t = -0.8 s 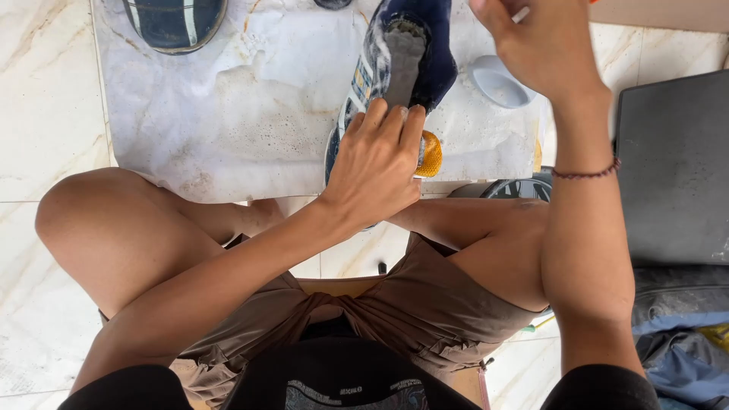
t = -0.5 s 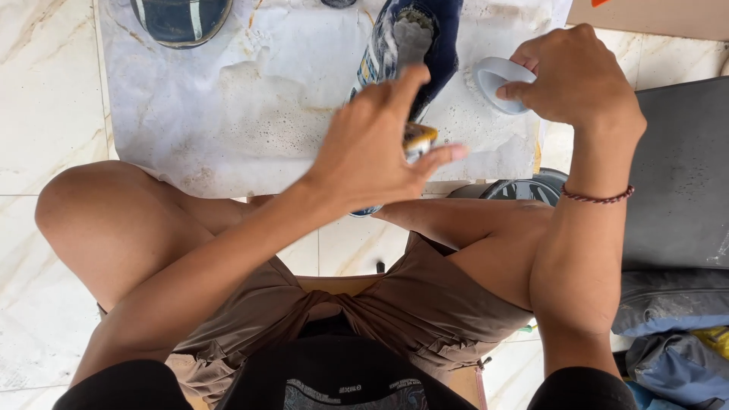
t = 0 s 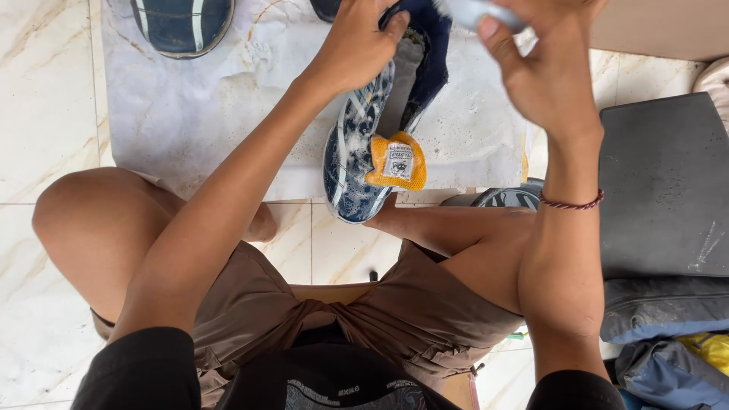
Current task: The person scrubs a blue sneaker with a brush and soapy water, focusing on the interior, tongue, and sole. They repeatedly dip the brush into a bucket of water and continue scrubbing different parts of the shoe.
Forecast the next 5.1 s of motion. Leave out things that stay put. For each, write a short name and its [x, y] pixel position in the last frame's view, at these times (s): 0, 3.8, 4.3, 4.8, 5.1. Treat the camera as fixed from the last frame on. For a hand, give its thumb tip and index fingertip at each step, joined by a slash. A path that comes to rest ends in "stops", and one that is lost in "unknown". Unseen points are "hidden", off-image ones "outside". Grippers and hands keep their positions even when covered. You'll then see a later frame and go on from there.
blue sneaker with yellow tongue lining: [382, 108] [378, 127] [382, 128] [376, 131] [376, 130]
grey scrub brush with white bristles: [478, 11] hidden [414, 45] [406, 40] [405, 45]
left hand: [403, 16]/outside [357, 70]/[370, 69] [363, 71]/[374, 71] [352, 61]/[345, 87] [354, 66]/[351, 86]

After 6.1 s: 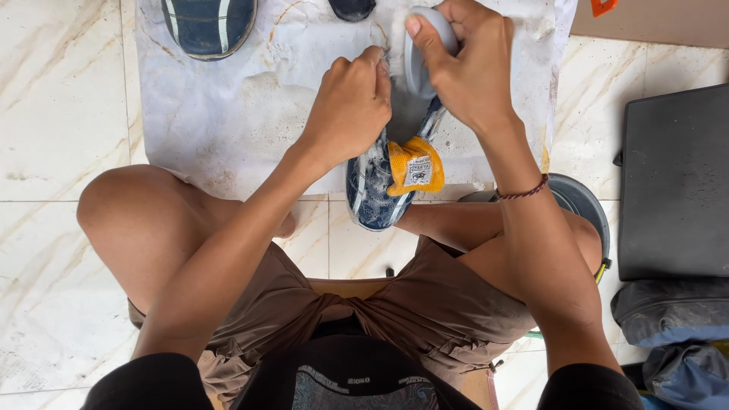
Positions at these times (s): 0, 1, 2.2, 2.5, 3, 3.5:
blue sneaker with yellow tongue lining: [394, 131] [400, 123] [412, 108] [390, 103] [387, 102] [394, 105]
grey scrub brush with white bristles: [419, 51] [456, 20] [513, 24] [521, 30] [459, 67] [450, 49]
left hand: [380, 70]/[381, 85] [395, 69]/[387, 52] [418, 153]/[449, 107] [423, 136]/[441, 111] [426, 134]/[430, 162] [423, 147]/[433, 174]
right hand: [411, 18]/[445, 52] outside/[479, 29] outside/[515, 25] [507, 11]/outside [432, 67]/[453, 58] [440, 59]/[458, 53]

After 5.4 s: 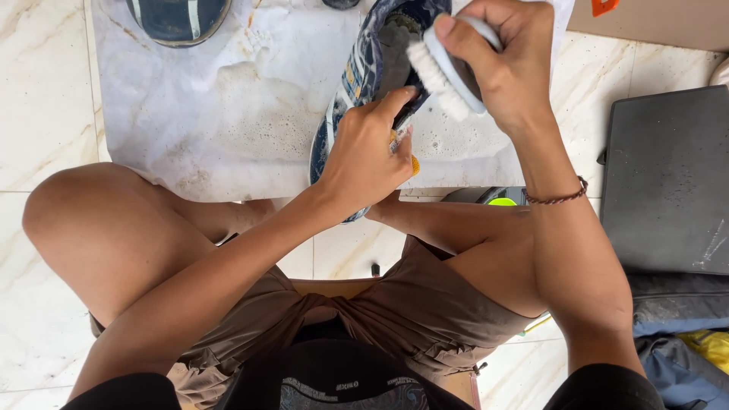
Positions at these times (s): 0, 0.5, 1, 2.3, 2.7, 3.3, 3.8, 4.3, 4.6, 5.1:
blue sneaker with yellow tongue lining: [376, 97] [376, 94] [379, 98] [387, 101] [382, 98] [387, 79] [393, 83] [395, 81] [396, 85] [393, 79]
grey scrub brush with white bristles: [451, 68] [457, 48] hidden [442, 85] [356, 170] [366, 140] [384, 111] [368, 157] [366, 161] [395, 131]
left hand: [399, 137]/[413, 88] [404, 132]/[415, 91] [411, 132]/[416, 90] [380, 181]/[365, 143] [357, 195]/[368, 135] [374, 190]/[375, 116] [381, 195]/[383, 125] [369, 199]/[373, 122] [359, 185]/[370, 112] [349, 178]/[370, 112]

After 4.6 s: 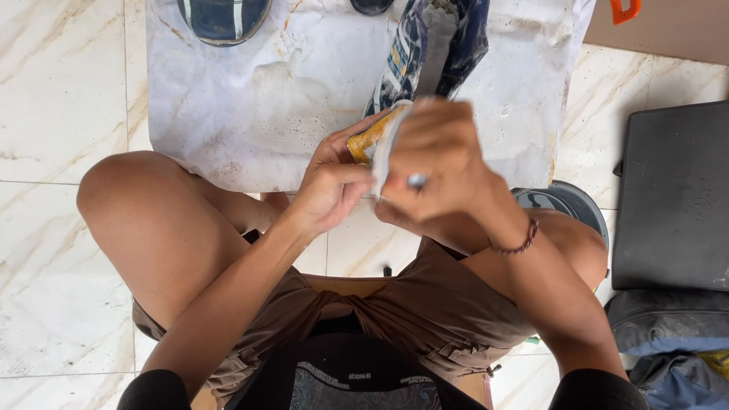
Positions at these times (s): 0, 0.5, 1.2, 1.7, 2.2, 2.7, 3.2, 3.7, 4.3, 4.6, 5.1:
grey scrub brush with white bristles: [393, 154] [421, 127] [430, 114] [388, 160] [423, 136] [400, 155] [414, 108] [384, 143] [391, 161] [393, 159] [522, 45]
left hand: [383, 179]/[395, 111] [373, 173]/[394, 112] [372, 174]/[391, 111] [372, 185]/[393, 114] [377, 182]/[399, 116] [375, 182]/[399, 113] [380, 184]/[399, 119] [403, 189]/[401, 149] [384, 184]/[397, 107] [377, 189]/[393, 121] [380, 187]/[395, 116]
right hand: [396, 155]/[417, 179] [419, 141]/[437, 164] [411, 121]/[441, 155] [382, 158]/[416, 183] [420, 149]/[439, 173] [400, 168]/[426, 189] [410, 114]/[432, 135] [388, 139]/[410, 162] [401, 163]/[422, 185] [392, 162]/[422, 187] outside/[562, 39]

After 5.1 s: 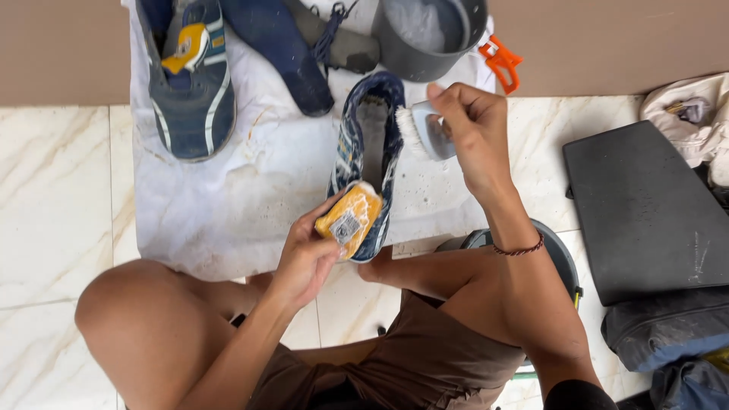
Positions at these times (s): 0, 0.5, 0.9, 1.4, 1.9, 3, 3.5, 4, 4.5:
grey scrub brush with white bristles: [424, 131] [425, 13] [422, 10] [368, 174] [342, 220] [345, 233] [371, 189] [334, 226] [331, 235]
left hand: [344, 252]/[349, 190] [339, 249]/[345, 189] [338, 241]/[346, 192] [324, 202]/[345, 181] [327, 206]/[343, 189] [326, 210]/[339, 188] [330, 211]/[346, 190] [328, 210]/[343, 190] [314, 197]/[348, 190]
right hand: [431, 84]/[450, 124] outside outside [351, 157]/[376, 182] [342, 215]/[362, 233] [344, 241]/[371, 255] [362, 199]/[390, 213] [333, 231]/[362, 247] [336, 250]/[360, 262]

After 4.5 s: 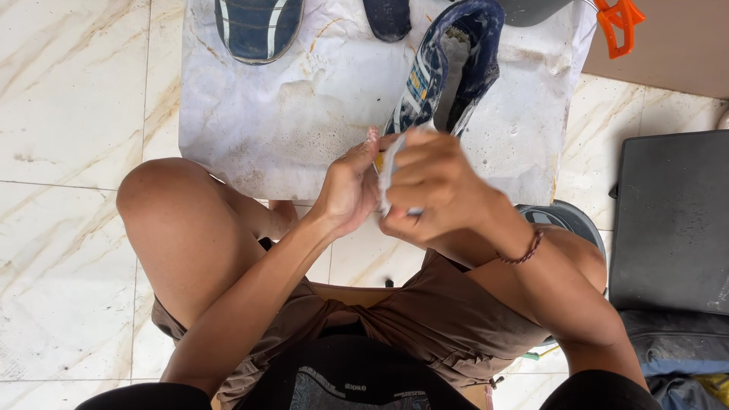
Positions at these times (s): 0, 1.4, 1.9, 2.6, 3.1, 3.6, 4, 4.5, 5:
blue sneaker with yellow tongue lining: [435, 100] [436, 102] [438, 101] [446, 107] [442, 114] [432, 114] [431, 111] stops
grey scrub brush with white bristles: [393, 177] [442, 125] [444, 133] [494, 120] [545, 101] [468, 99] [461, 105] [433, 152] [436, 141]
left hand: [374, 132]/[410, 133] [415, 190]/[433, 135] [417, 186]/[424, 126] [419, 162]/[438, 135] [460, 79]/[432, 88] [449, 76]/[427, 77] [444, 80]/[424, 76] [437, 83]/[422, 80] [437, 92]/[426, 84]
right hand: [396, 193]/[418, 212] [446, 135]/[468, 157] [453, 144]/[478, 160] [519, 100]/[556, 127] [568, 98]/[581, 129] [458, 115]/[477, 147] [447, 125]/[468, 155] [419, 176]/[439, 200] [429, 159]/[447, 182]

